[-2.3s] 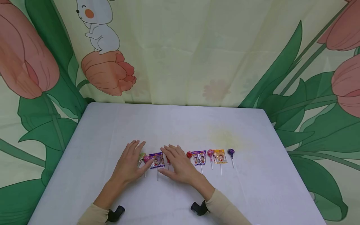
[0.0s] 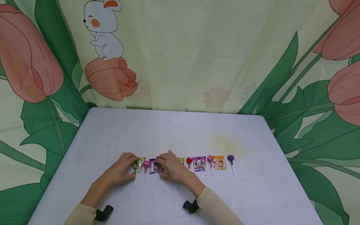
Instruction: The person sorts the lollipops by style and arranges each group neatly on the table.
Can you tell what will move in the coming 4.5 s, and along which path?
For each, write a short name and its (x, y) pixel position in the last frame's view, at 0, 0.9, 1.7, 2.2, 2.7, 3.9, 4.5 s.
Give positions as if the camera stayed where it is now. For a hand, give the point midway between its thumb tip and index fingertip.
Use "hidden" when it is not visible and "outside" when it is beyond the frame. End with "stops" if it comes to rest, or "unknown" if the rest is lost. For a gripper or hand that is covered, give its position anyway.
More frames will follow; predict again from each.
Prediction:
lollipop in green packet: (138, 165) (138, 155) (137, 140) (137, 137) stops
left hand: (138, 167) (138, 157) (137, 142) (137, 139) stops

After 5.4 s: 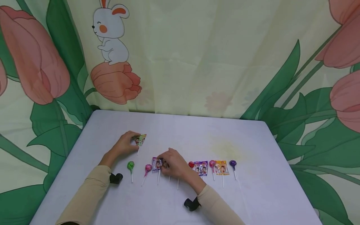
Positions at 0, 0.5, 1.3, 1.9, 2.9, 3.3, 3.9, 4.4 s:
lollipop in purple packet: (159, 164) (158, 154) (155, 147) (154, 142) stops
right hand: (161, 163) (161, 155) (157, 147) (156, 142) (155, 141) (155, 141) (156, 143) (159, 148)

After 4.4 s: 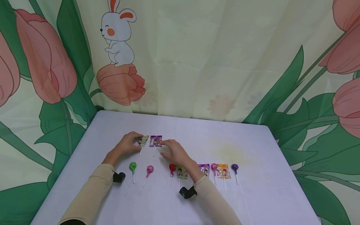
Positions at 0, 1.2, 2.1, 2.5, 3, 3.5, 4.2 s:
right hand: (161, 149) (168, 158) (173, 162) (177, 164) (181, 168) (182, 171) (181, 173)

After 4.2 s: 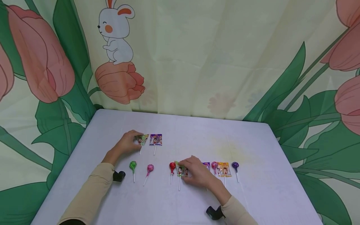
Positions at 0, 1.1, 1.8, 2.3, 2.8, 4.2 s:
lollipop in green packet: (182, 169) (183, 168) (182, 167) (181, 161) (180, 154) (173, 144)
right hand: (182, 172) (182, 170) (182, 169) (182, 162) (180, 156) (173, 145)

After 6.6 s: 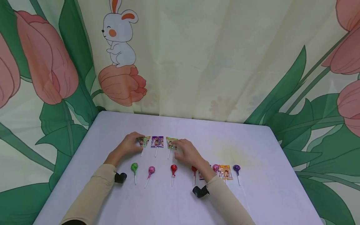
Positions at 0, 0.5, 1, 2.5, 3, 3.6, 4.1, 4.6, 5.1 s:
right hand: (175, 149) (176, 154) (177, 157) (187, 163) (192, 163) (198, 165) (203, 167) (206, 171) (207, 174)

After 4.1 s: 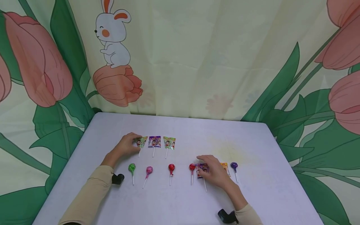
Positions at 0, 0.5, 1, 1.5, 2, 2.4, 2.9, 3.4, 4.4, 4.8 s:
lollipop in purple packet: (202, 170) (202, 170) (202, 171) (202, 170) (202, 168) (201, 168) (201, 161) (198, 156) (190, 149) (188, 148)
right hand: (200, 165) (203, 169) (204, 172) (203, 172) (203, 171) (203, 170) (203, 164) (200, 158) (192, 151) (189, 150)

